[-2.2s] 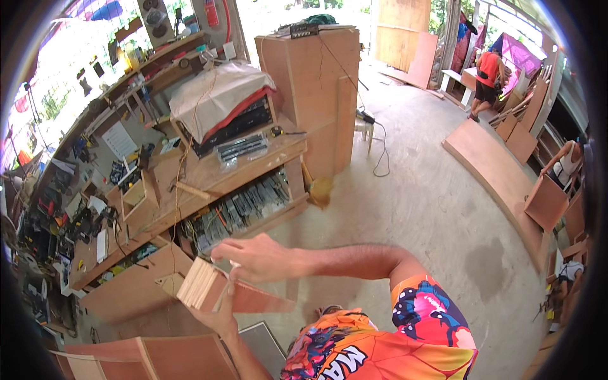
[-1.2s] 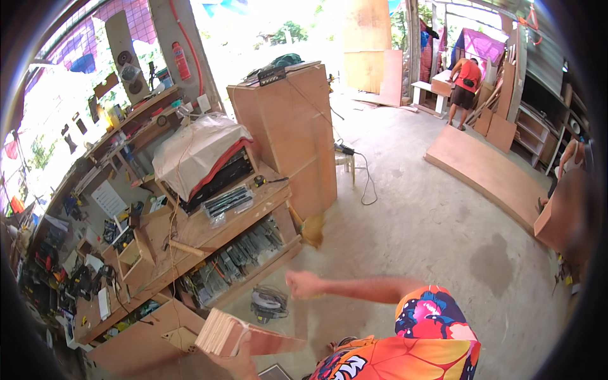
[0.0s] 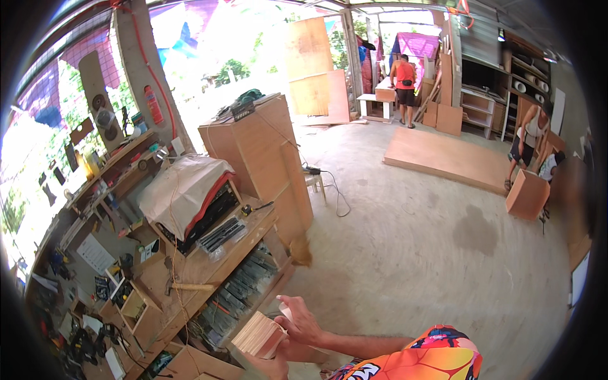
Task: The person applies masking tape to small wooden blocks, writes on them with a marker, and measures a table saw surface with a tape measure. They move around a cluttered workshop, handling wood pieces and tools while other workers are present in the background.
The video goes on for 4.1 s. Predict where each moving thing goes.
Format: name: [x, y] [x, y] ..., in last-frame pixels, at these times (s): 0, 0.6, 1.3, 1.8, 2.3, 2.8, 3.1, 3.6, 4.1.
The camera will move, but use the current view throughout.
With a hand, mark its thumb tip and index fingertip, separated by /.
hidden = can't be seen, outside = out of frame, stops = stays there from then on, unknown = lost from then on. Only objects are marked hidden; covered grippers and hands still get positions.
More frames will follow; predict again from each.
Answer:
bundle of long plywood strips: [277, 344] [304, 299] [339, 219] [366, 225] [401, 198] [369, 236] [368, 249] [354, 231] [381, 191]
roll of masking tape: [286, 313] [363, 302] [384, 265] [386, 256] [388, 247] [389, 239] [390, 240] [386, 235] [390, 194]
left hand: [285, 340]/[246, 330] [312, 293]/[285, 294] [330, 194]/[313, 182] [262, 263]/[262, 250] [330, 256]/[337, 251] [357, 240]/[356, 241] [365, 240]/[361, 242] [351, 236]/[334, 237] [385, 187]/[354, 180]
right hand: [276, 319]/[282, 297] [355, 287]/[354, 292] [410, 248]/[388, 249] [419, 210]/[405, 204] [386, 213]/[385, 206] [371, 251]/[366, 237] [377, 257]/[369, 243] [372, 249]/[361, 235] [382, 195]/[384, 184]

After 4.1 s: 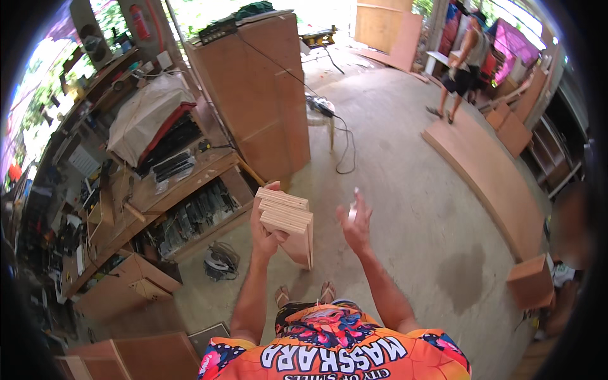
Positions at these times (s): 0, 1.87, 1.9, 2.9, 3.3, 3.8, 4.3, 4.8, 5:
bundle of long plywood strips: [291, 231] [289, 213] [289, 212] [290, 206] [294, 206] [299, 203] [292, 208] [299, 204] [296, 199]
roll of masking tape: [352, 213] [314, 174] [315, 174] [330, 177] [345, 214] [321, 245] [303, 246] [294, 238] [288, 235]
left hand: [286, 238]/[274, 184] [258, 199]/[269, 183] [260, 198]/[271, 182] [287, 218]/[285, 182] [296, 216]/[289, 182] [301, 224]/[285, 180] [290, 224]/[264, 192] [284, 217]/[285, 219] [281, 225]/[288, 219]
right hand: [338, 210]/[357, 191] [325, 175]/[321, 160] [327, 176]/[322, 160] [326, 177]/[340, 162] [342, 222]/[357, 186] [319, 260]/[320, 221] [303, 265]/[304, 222] [297, 258]/[292, 216] [289, 252]/[281, 213]

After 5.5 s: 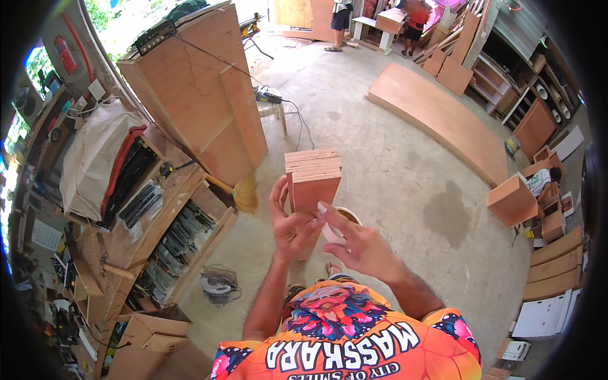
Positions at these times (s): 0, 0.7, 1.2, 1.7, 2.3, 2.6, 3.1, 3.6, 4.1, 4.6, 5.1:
bundle of long plywood strips: [312, 193] [314, 198] [312, 196] [311, 197] [311, 204] [308, 199] [300, 205] [301, 207] [301, 214] [295, 221] [295, 219]
roll of masking tape: [341, 226] [348, 202] [345, 201] [345, 207] [345, 208] [347, 206] [360, 192] [343, 170] [343, 178] [338, 181] [336, 177]
left hand: [317, 223]/[315, 217] [313, 220]/[309, 216] [313, 216]/[307, 220] [314, 215]/[305, 221] [315, 217]/[286, 211] [321, 213]/[297, 185] [312, 215]/[299, 196] [307, 220]/[293, 196] [304, 225]/[299, 210] [300, 234]/[286, 212] [296, 232]/[281, 207]
right hand: [330, 249]/[326, 205] [335, 214]/[350, 180] [325, 212]/[357, 154] [326, 213]/[358, 157] [326, 215]/[356, 158] [331, 212]/[356, 161] [354, 220]/[347, 176] [338, 193]/[331, 147] [333, 205]/[321, 162] [328, 211]/[313, 168] [331, 207]/[320, 171]

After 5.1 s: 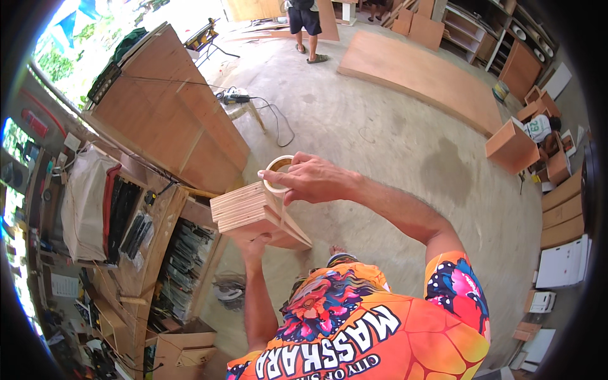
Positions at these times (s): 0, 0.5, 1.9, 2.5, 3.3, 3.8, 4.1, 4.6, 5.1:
bundle of long plywood strips: [262, 221] [276, 213] [265, 228] [277, 203] [279, 194] [268, 199] [262, 211] [264, 233] [288, 238]
roll of masking tape: [282, 176] [264, 177] [231, 213] [208, 246] [313, 232] [323, 170] [304, 156] [256, 176] [255, 201]
left hand: [264, 235]/[249, 212] [283, 230]/[266, 203] [294, 205]/[273, 184] [290, 204]/[274, 192] [283, 206]/[267, 185] [273, 213]/[258, 191] [262, 216]/[254, 203] [267, 257]/[255, 230] [301, 256]/[283, 225]
right hand: [285, 206]/[262, 174] [295, 194]/[255, 179] [215, 210]/[212, 200] [203, 263]/[190, 257] [311, 254]/[295, 241] [316, 191]/[309, 174] [303, 181]/[287, 158] [271, 189]/[233, 169] [280, 201]/[232, 205]

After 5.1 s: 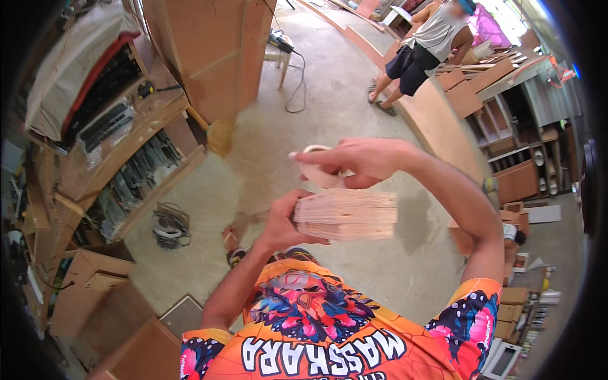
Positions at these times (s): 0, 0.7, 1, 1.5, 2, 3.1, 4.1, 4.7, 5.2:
bundle of long plywood strips: [318, 217] [307, 212] [327, 209] [327, 190] [307, 164] [315, 231] [327, 189] [344, 166] [329, 161]
roll of masking tape: [320, 165] [305, 145] [261, 157] [232, 180] [379, 232] [354, 195] [260, 173] [301, 187] [415, 174]
left hand: [326, 241]/[318, 201] [346, 225]/[338, 199] [351, 234]/[347, 200] [348, 200]/[335, 168] [314, 187]/[299, 147] [335, 257]/[337, 222] [344, 208]/[346, 177] [342, 187]/[341, 150] [326, 189]/[323, 159]
right hand: [345, 179]/[292, 154] [301, 167]/[298, 141] [256, 191]/[254, 164] [231, 236]/[227, 200] [338, 248]/[359, 205] [370, 217]/[345, 195] [258, 205]/[254, 195] [279, 231]/[276, 215] [367, 190]/[382, 170]

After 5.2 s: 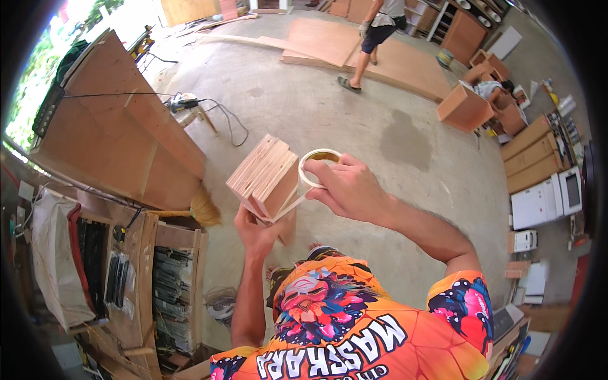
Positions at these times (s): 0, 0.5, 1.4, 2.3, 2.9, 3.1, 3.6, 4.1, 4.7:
bundle of long plywood strips: [271, 190] [297, 190] [304, 227] outside outside outside outside outside outside
roll of masking tape: [321, 169] [333, 160] [329, 174] outside [123, 356] [125, 347] outside hidden hidden
left hand: [287, 214]/[265, 192] [317, 199]/[274, 186] [322, 218]/[277, 216] outside outside outside outside outside outside
right hand: [311, 196]/[308, 171] [321, 171]/[312, 157] [303, 165]/[291, 161] [208, 338]/[183, 355] [128, 332]/[120, 331] [125, 324]/[118, 323] outside outside outside

